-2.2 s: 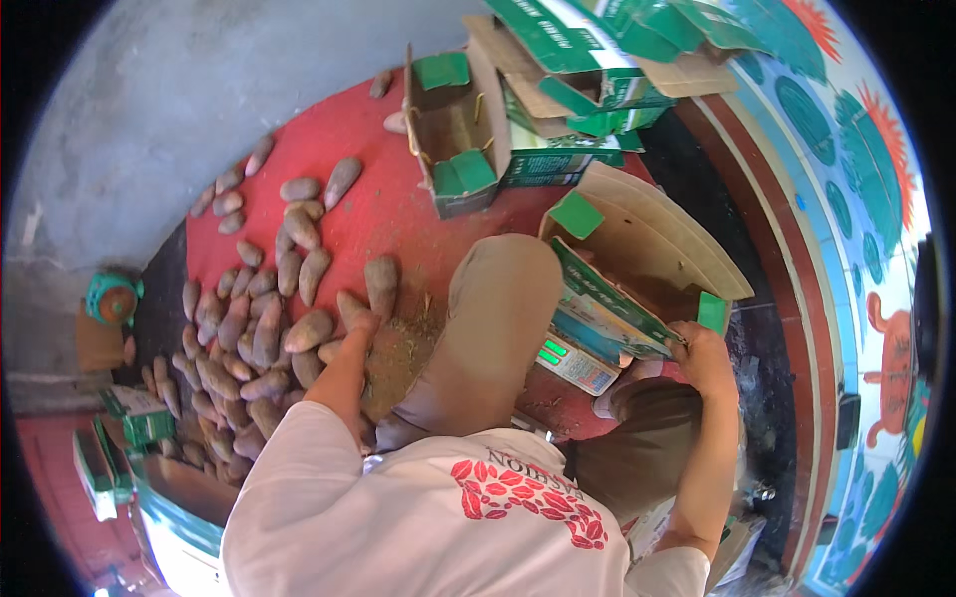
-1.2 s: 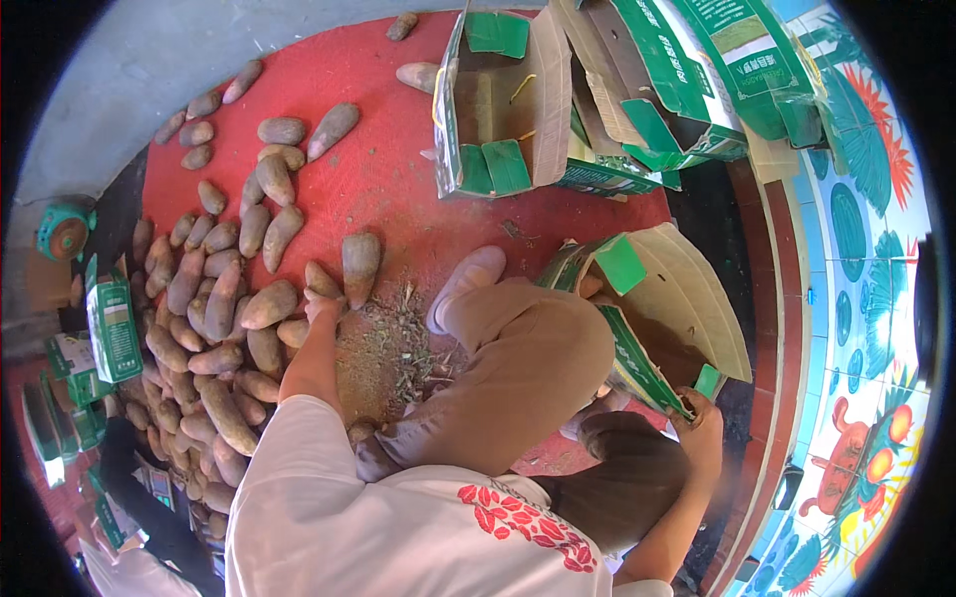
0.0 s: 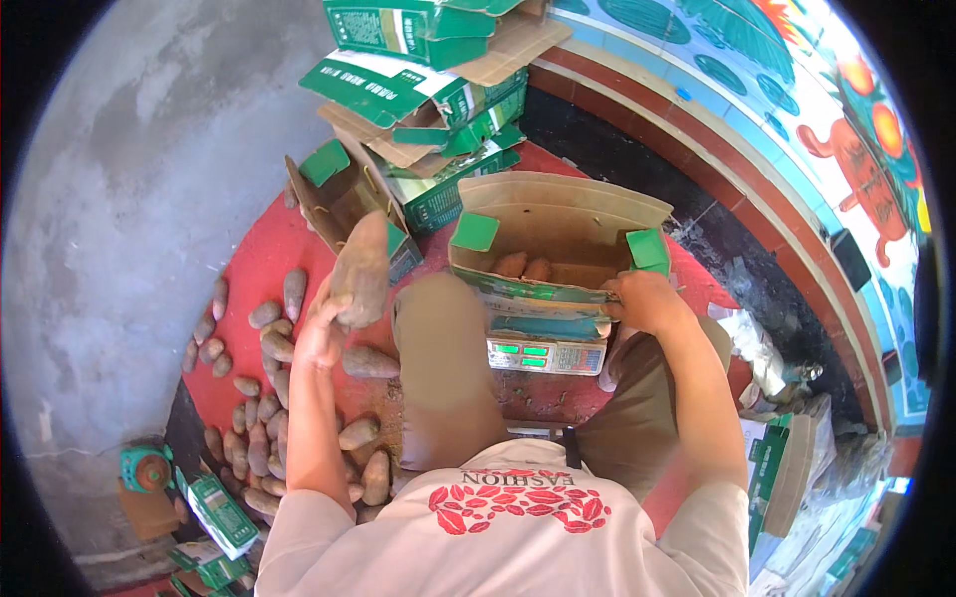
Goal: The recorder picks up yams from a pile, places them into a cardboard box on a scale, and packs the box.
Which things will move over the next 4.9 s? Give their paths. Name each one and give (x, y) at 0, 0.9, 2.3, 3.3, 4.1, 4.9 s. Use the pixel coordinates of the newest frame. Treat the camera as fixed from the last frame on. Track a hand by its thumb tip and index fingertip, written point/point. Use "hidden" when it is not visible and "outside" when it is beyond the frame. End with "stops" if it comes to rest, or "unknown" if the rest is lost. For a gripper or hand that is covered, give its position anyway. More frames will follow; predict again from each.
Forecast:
tapered brown yam: (360, 270) (587, 270) hidden hidden hidden hidden
oblong brown yam: hidden hidden (357, 438) (393, 412) (420, 209) (554, 264)
left hand: (352, 298)/(354, 267) (566, 256)/(564, 221) (386, 436)/(376, 415) (387, 403)/(368, 387) (395, 222)/(370, 193) (555, 257)/(547, 227)

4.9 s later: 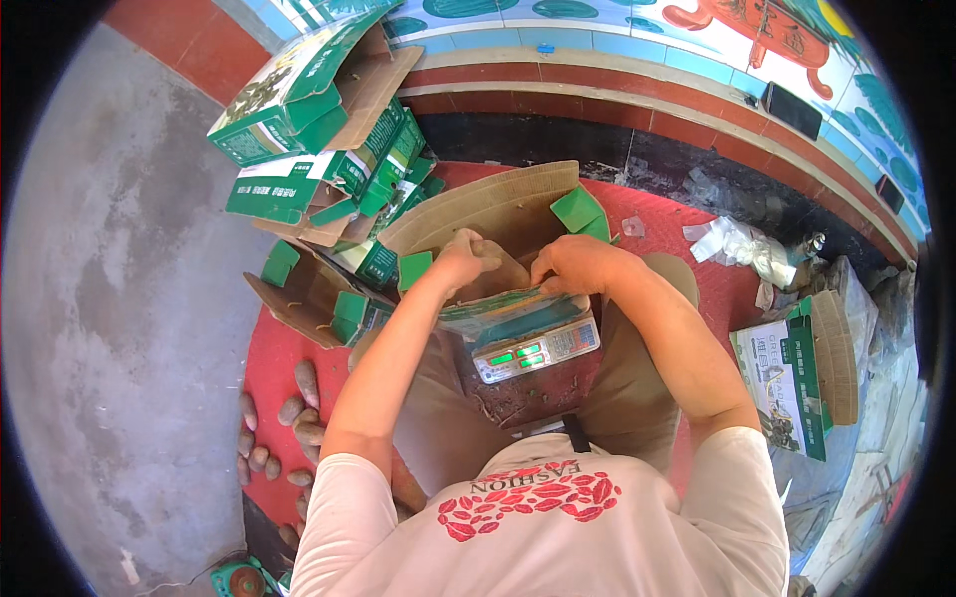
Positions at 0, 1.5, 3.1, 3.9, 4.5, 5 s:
thick tapered brown yam: (385, 421) (385, 421) (445, 460) (351, 273) (487, 263) (504, 256)
left hand: (496, 262)/(480, 238) (423, 435)/(407, 433) (444, 451)/(447, 460) (344, 291)/(338, 269) (478, 283)/(467, 234) (403, 254)/(391, 230)
right hand: (553, 294)/(542, 287) (565, 248)/(571, 236) (549, 237)/(552, 228) (540, 257)/(550, 251) (533, 266)/(546, 255) (550, 270)/(549, 261)

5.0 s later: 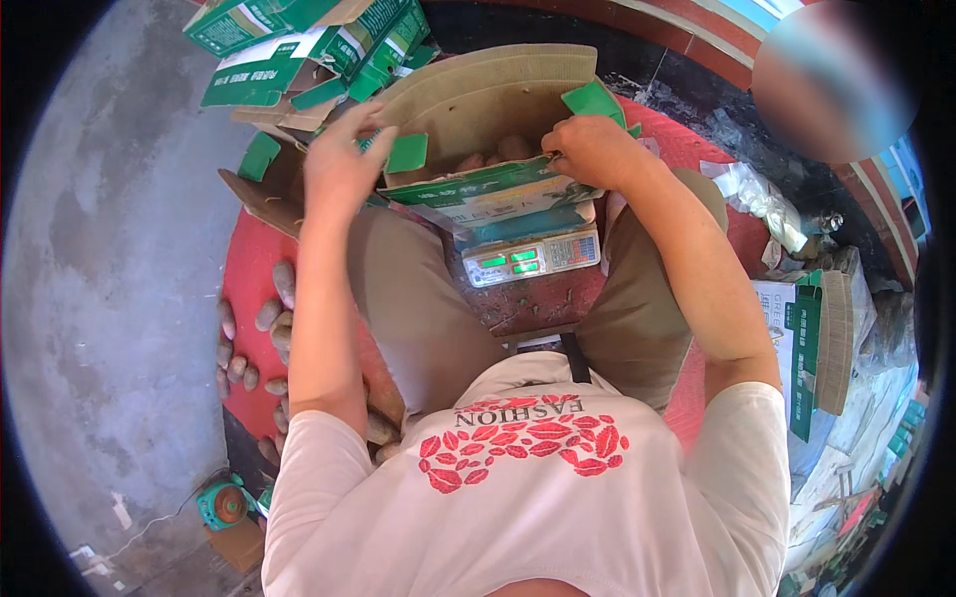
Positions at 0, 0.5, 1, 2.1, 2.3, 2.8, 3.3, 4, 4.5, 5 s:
plump brown yam: hidden hidden hidden (375, 457) (386, 429) (421, 381) (399, 365) (409, 151) (495, 161) (495, 161)
left hand: (392, 133)/(380, 107) (356, 355)/(346, 352) (425, 443)/(405, 432) (381, 444)/(381, 442) (372, 437)/(370, 430) (410, 376)/(405, 372) (396, 366)/(387, 361) (387, 160)/(381, 132) (400, 135)/(393, 107) (365, 331)/(358, 329)
right hand: (561, 167)/(560, 157) (533, 145)/(552, 139) (574, 86)/(587, 87) (588, 90)/(607, 95) (581, 93)/(599, 95) (573, 95)/(588, 95) (585, 101)/(601, 103) (591, 163)/(590, 166) (582, 160)/(582, 155) (579, 131)/(582, 126)

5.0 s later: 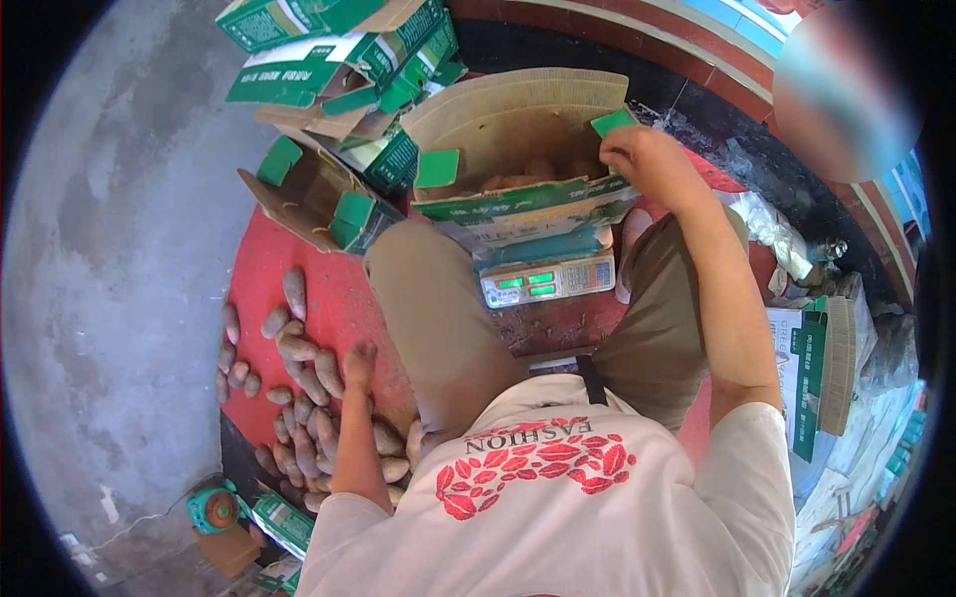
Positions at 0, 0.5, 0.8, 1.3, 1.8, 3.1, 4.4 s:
large reddish-brown yam: (417, 442) (428, 439) (426, 433) (424, 427) (425, 430) (288, 235) (517, 161)
left hand: (375, 345)/(368, 343) (446, 427)/(435, 414) (448, 433)/(430, 410) (434, 426)/(431, 421) (434, 433)/(431, 424) (271, 275)/(239, 266) (467, 158)/(470, 138)
right hand: (610, 159)/(612, 154) (623, 128)/(631, 128) (629, 126)/(636, 126) (630, 134)/(638, 133) (633, 133)/(643, 133) (612, 208)/(619, 208) (597, 188)/(600, 182)

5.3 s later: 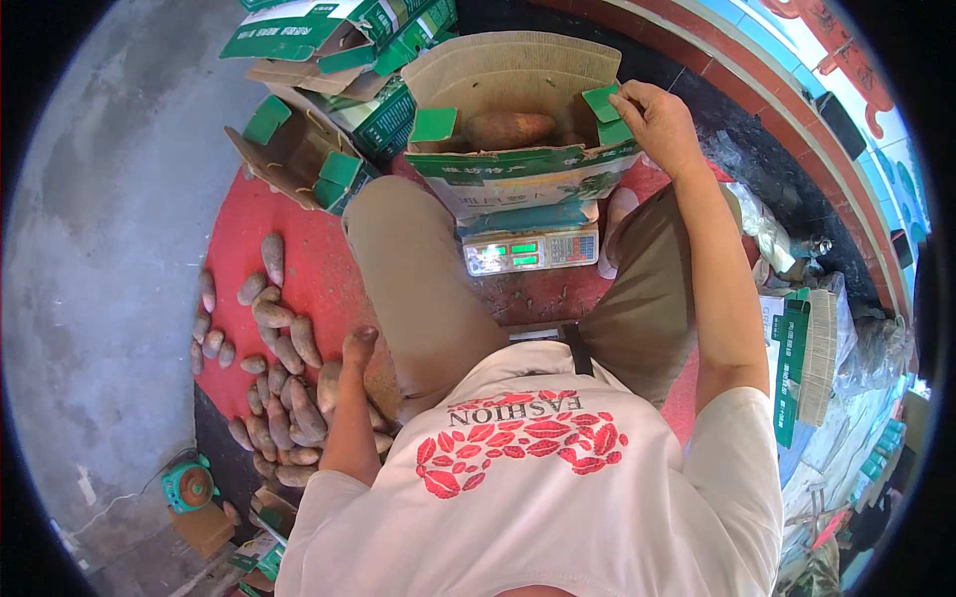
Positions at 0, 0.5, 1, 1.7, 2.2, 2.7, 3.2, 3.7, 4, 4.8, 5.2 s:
green cardboard box with open flaps: (520, 127) (520, 127) (520, 127) (520, 127) (520, 127) (519, 121) (538, 135) (698, 246) (714, 372) (688, 397) (688, 397)
green cardboard box with open flaps: (798, 358) (798, 358) (798, 358) (798, 358) (798, 358) (798, 358) (798, 358) (798, 358) (798, 358) (800, 320) (684, 133)
large reddish-brown yam: (509, 130) (509, 130) (509, 130) (509, 130) (509, 130) (519, 129) (539, 128) (703, 235) (723, 358) (711, 399) (711, 399)
left hand: (377, 332)/(373, 330) (397, 370)/(396, 365) (411, 370)/(406, 364) (397, 335)/(394, 329) (343, 183)/(340, 165) (446, 173)/(448, 157) (457, 161)/(447, 157) (650, 231)/(648, 224) (691, 347)/(686, 343) (463, 123)/(464, 126) (454, 122)/(451, 121)
right hand: (618, 101)/(628, 100) (621, 98)/(630, 101) (632, 93)/(641, 95) (658, 77)/(660, 86) (639, 86)/(643, 86) (586, 65)/(583, 54) (603, 97)/(601, 93) (769, 280)/(772, 284) (776, 409)/(775, 413) (790, 328)/(796, 329) (706, 177)/(708, 171)

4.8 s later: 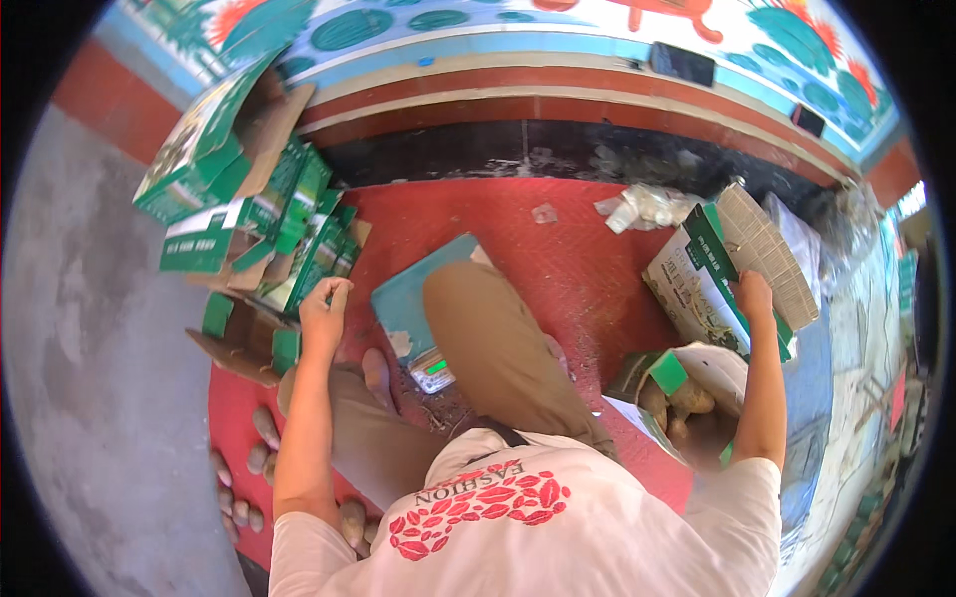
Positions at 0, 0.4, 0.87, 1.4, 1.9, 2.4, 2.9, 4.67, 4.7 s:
green cardboard box with open flaps: (684, 406) (684, 406) (684, 406) (684, 406) (689, 406) (750, 411) (749, 430) hidden hidden
green cardboard box with open flaps: (724, 281) (505, 201) (384, 257) (400, 251) (397, 248) (401, 251) (405, 264) (377, 292) (376, 289)
left hand: (345, 285)/(349, 285) (337, 288)/(337, 286) (365, 317)/(353, 298) (346, 314)/(345, 305) (339, 315)/(332, 305) (341, 322)/(335, 309) (380, 314)/(372, 305) (307, 416)/(296, 410) (310, 433)/(301, 428)
right hand: (733, 286)/(740, 283) (563, 218)/(564, 211) (417, 282)/(410, 278) (709, 334)/(710, 315) (710, 350)/(714, 350) (807, 393)/(805, 393) (800, 300)/(800, 299) (462, 188)/(463, 190) (463, 186)/(464, 188)

